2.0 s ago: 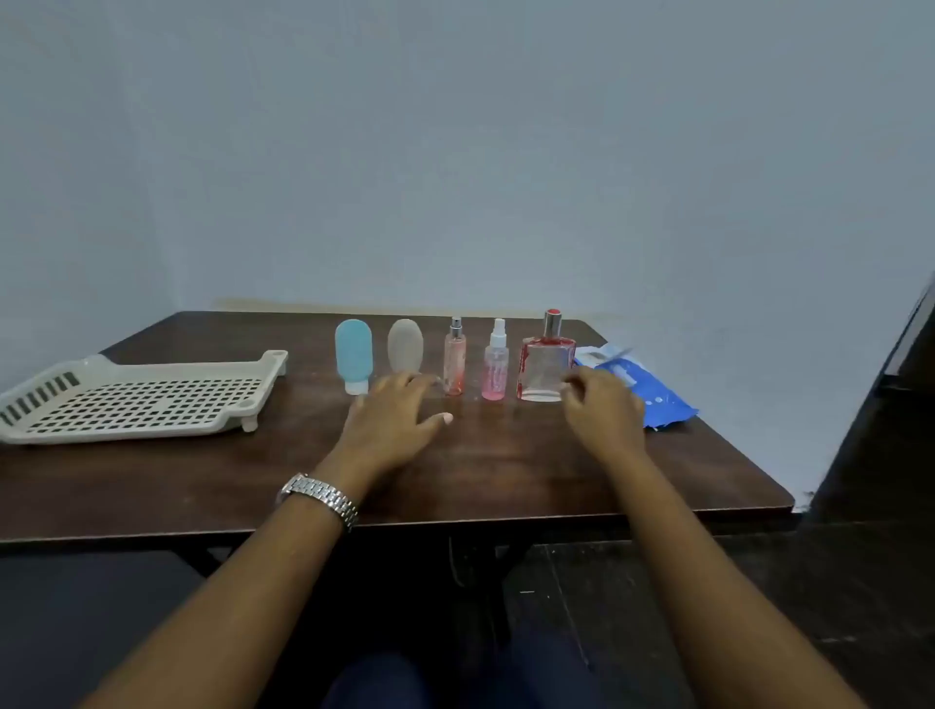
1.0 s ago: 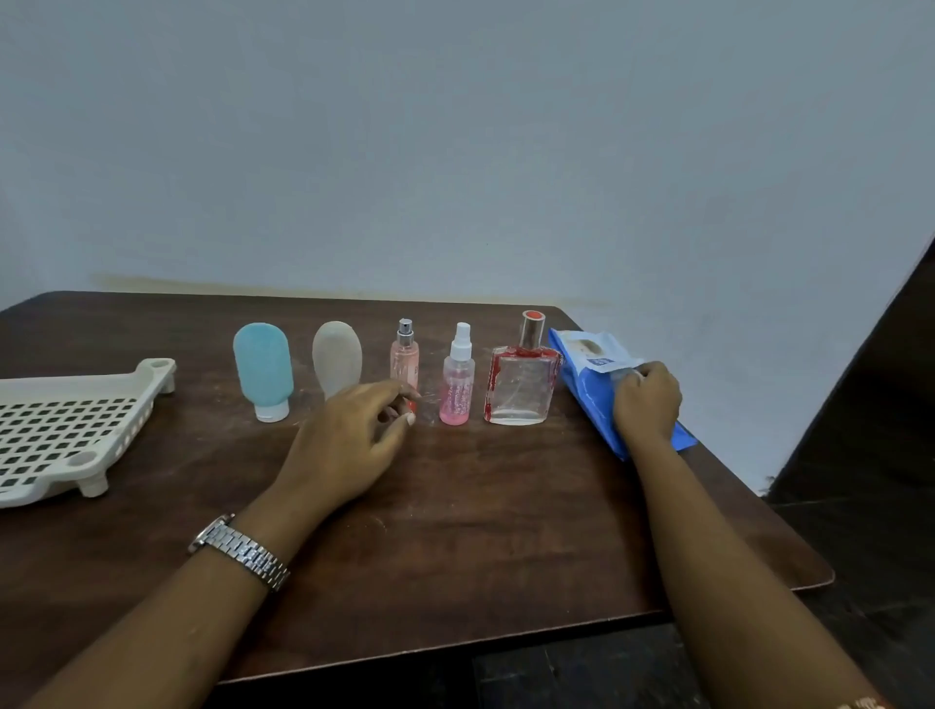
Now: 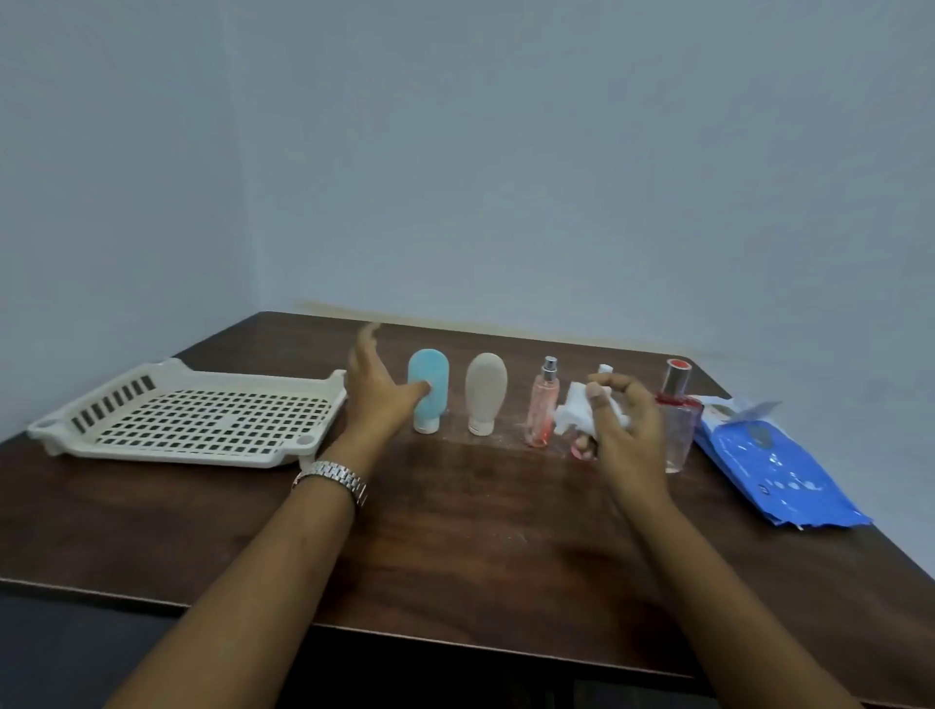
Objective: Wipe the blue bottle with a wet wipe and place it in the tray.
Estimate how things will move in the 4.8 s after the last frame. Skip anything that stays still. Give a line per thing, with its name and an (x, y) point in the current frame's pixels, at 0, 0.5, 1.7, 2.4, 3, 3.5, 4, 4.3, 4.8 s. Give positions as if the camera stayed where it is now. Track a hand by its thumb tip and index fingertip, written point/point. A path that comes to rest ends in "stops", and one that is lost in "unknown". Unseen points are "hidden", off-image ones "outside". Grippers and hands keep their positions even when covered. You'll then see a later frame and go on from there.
light blue squeeze bottle with white cap: (428, 387) (434, 393) (438, 402) (443, 400) (444, 402) (441, 402) (448, 408) stops
white wet wipe: (583, 409) (487, 454) (484, 446) (495, 439) (496, 442) (488, 440) (498, 449) (500, 454) (503, 445)
left hand: (423, 386)/(378, 324) (443, 433)/(425, 378) (483, 437)/(480, 419) (482, 432)/(481, 412) (485, 439)/(484, 413) (483, 443)/(484, 419) (484, 459)/(490, 427) (486, 465)/(489, 433) (486, 465)/(491, 426)
right hand: (591, 384)/(592, 380) (494, 447)/(483, 435) (494, 440)/(471, 414) (500, 426)/(481, 407) (502, 434)/(479, 414) (495, 440)/(469, 415) (485, 436)/(481, 414) (481, 441)/(473, 432) (493, 423)/(489, 412)

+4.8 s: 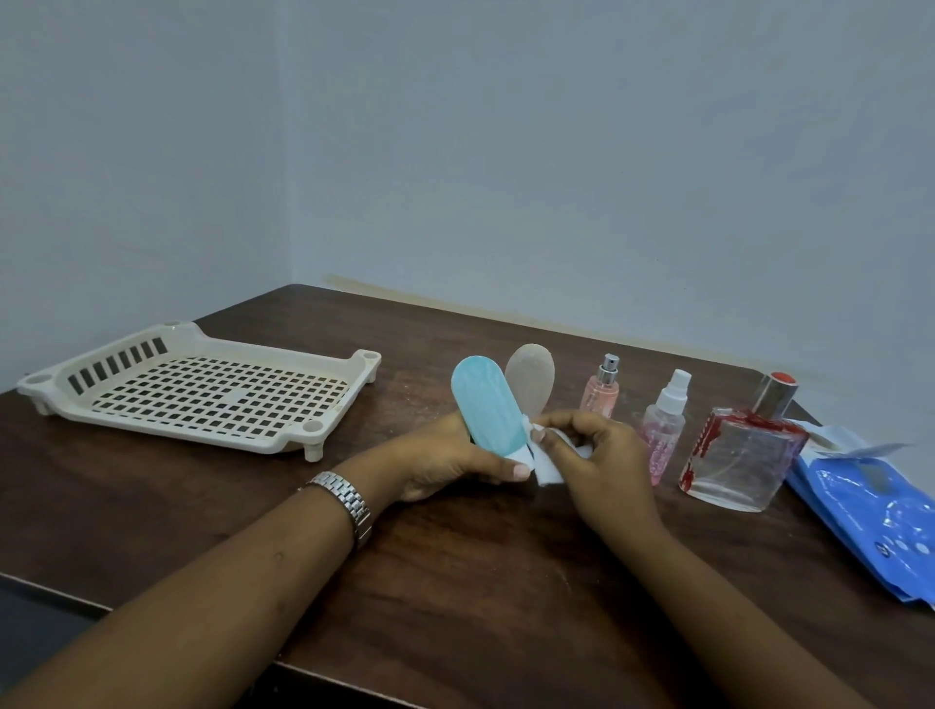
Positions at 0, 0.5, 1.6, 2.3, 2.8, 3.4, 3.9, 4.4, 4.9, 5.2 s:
light blue squeeze bottle with white cap: (489, 409) (492, 411) (495, 410) (495, 410) (496, 412) (510, 411) (511, 427) (499, 433) stops
white wet wipe: (546, 455) (546, 466) (547, 455) (544, 457) (546, 468) (559, 458) (564, 469) (559, 479) stops
left hand: (524, 476)/(533, 429) (526, 477)/(534, 435) (533, 472)/(535, 439) (533, 469)/(536, 439) (534, 474)/(536, 446) (519, 391)/(535, 413) (521, 436)/(533, 422) (513, 470)/(523, 435) stops
right hand: (536, 426)/(533, 412) (527, 434)/(523, 420) (534, 427)/(527, 417) (531, 428)/(524, 415) (527, 436)/(519, 421) (541, 426)/(539, 420) (535, 443)/(532, 430) (534, 455)/(524, 446) (530, 444)/(565, 425) (523, 460)/(555, 440)

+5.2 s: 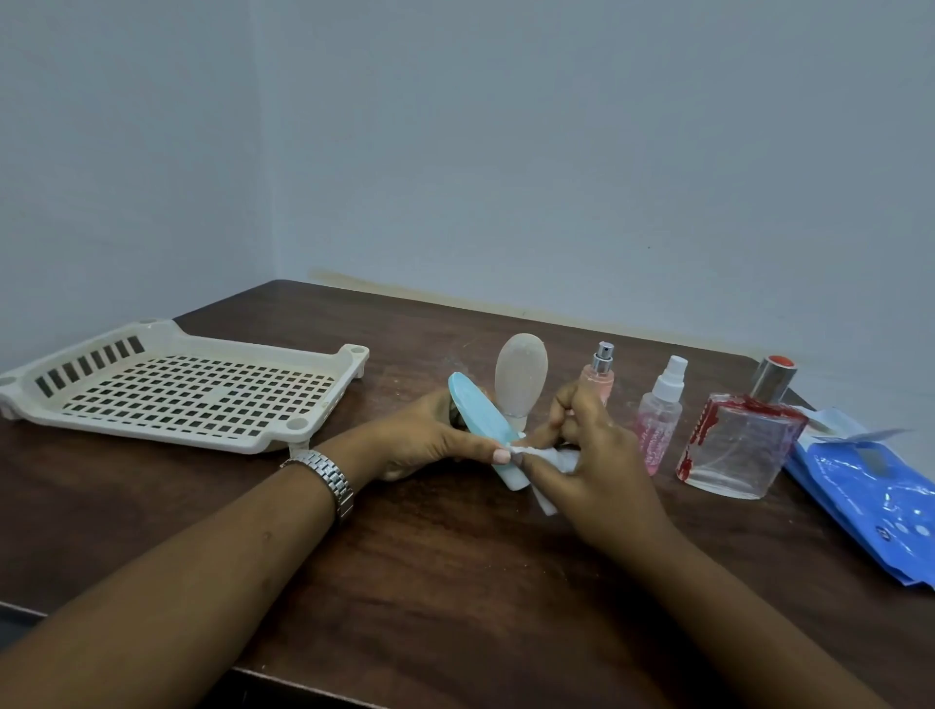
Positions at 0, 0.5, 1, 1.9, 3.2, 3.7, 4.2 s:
white wet wipe: (548, 466) (545, 458) (539, 455) (535, 472) (536, 452) (538, 455) (532, 444)
right hand: (516, 451)/(549, 430) (514, 432)/(548, 416) (498, 438)/(522, 425) (511, 445)/(504, 433) (514, 424)/(501, 418) (518, 427)/(505, 418) (519, 415)/(504, 410)

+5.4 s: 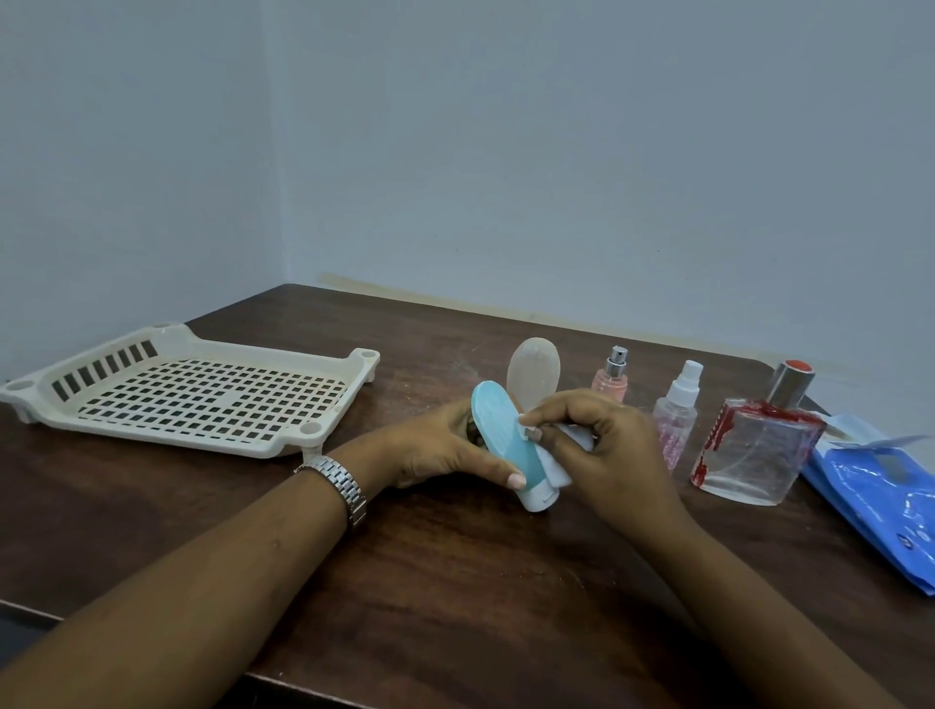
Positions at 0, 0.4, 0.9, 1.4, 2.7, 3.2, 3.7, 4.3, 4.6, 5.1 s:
white wet wipe: (555, 455) (559, 461) (557, 452) (559, 446) (567, 441) (566, 441) (564, 433) (552, 415) (553, 414) (554, 400)
left hand: (518, 484)/(537, 432) (514, 484)/(536, 434) (514, 474)/(535, 427) (525, 465)/(538, 432) (524, 463)/(546, 444) stops
right hand: (532, 424)/(522, 418) (533, 433)/(526, 426) (538, 425)/(528, 420) (538, 418)/(536, 413) (550, 409)/(587, 414) (546, 412)/(581, 415) (546, 402)/(579, 410) (533, 389)/(563, 391) (535, 389)/(568, 392) (537, 375)/(568, 382)

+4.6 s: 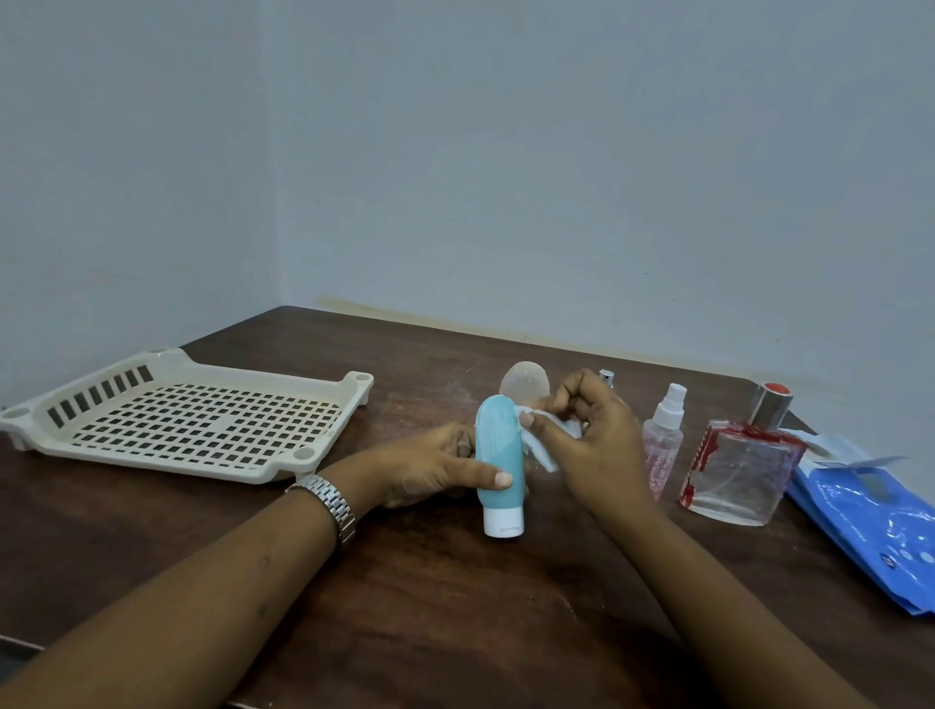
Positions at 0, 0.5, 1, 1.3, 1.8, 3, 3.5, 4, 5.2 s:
white wet wipe: (542, 437) (543, 424) (543, 417) (532, 419) (507, 410) (528, 430) (541, 438) (497, 435) (487, 440)
left hand: (518, 486)/(532, 463) (514, 483)/(533, 468) (525, 485)/(529, 474) (524, 486)/(533, 475) (520, 484)/(533, 478) (518, 479)/(533, 463) (516, 477)/(531, 464) (520, 475)/(527, 460) (528, 464)/(533, 464)
right hand: (524, 413)/(555, 415) (525, 399)/(555, 406) (525, 400)/(546, 406) (521, 407)/(522, 406) (525, 407)/(509, 410) (520, 418)/(524, 424) (523, 417)/(533, 421) (506, 436)/(505, 434) (509, 445)/(482, 435)

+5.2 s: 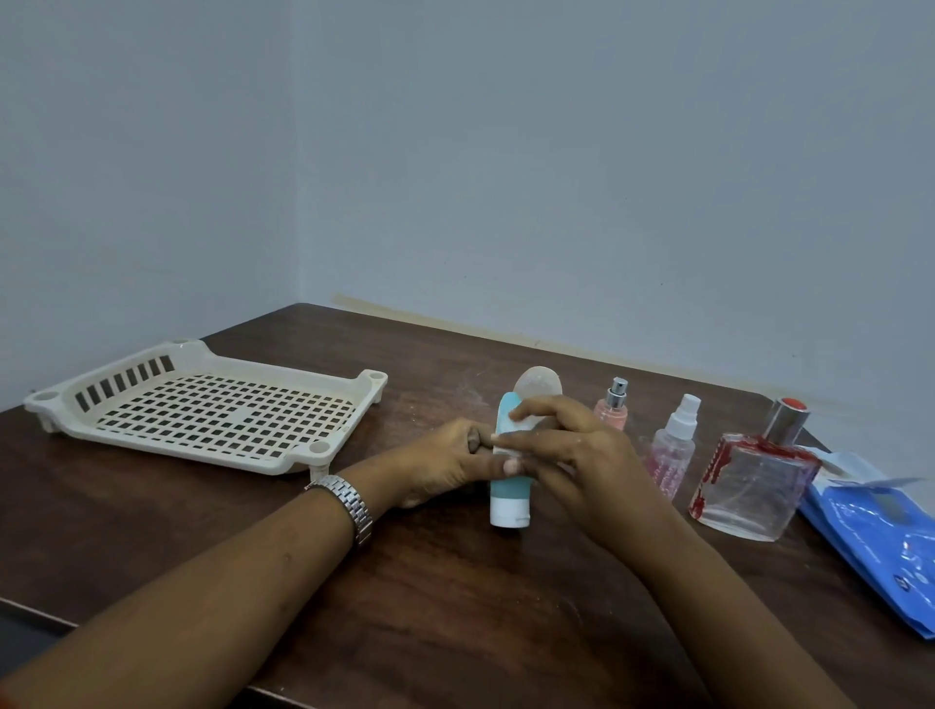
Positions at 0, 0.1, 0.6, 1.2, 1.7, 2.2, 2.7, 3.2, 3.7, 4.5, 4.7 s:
light blue squeeze bottle with white cap: (510, 459) (510, 460) (510, 464) (510, 466) (508, 460) (513, 448) (508, 441) (511, 445) (504, 440) (502, 428) (500, 426)
white wet wipe: (498, 443) (503, 441) (502, 437) (498, 435) (528, 479) (541, 449) (534, 425) (534, 425) (517, 452) (528, 439) (518, 458)
left hand: (539, 468)/(543, 468) (540, 467)/(542, 466) (531, 477)/(529, 470) (539, 471)/(527, 460) (526, 480)/(525, 462) (525, 452)/(529, 460) (517, 421)/(528, 459) (519, 424)/(529, 460) (513, 417)/(518, 453) (506, 405)/(518, 445) (506, 406)/(515, 447)
right hand: (520, 449)/(494, 437) (518, 443)/(496, 430) (517, 440)/(503, 436) (513, 446)/(492, 440) (519, 476)/(511, 466) (539, 437)/(537, 427) (530, 436)/(525, 425) (532, 426)/(531, 419) (511, 453)/(499, 440) (526, 448)/(521, 439) (514, 464)/(501, 460)

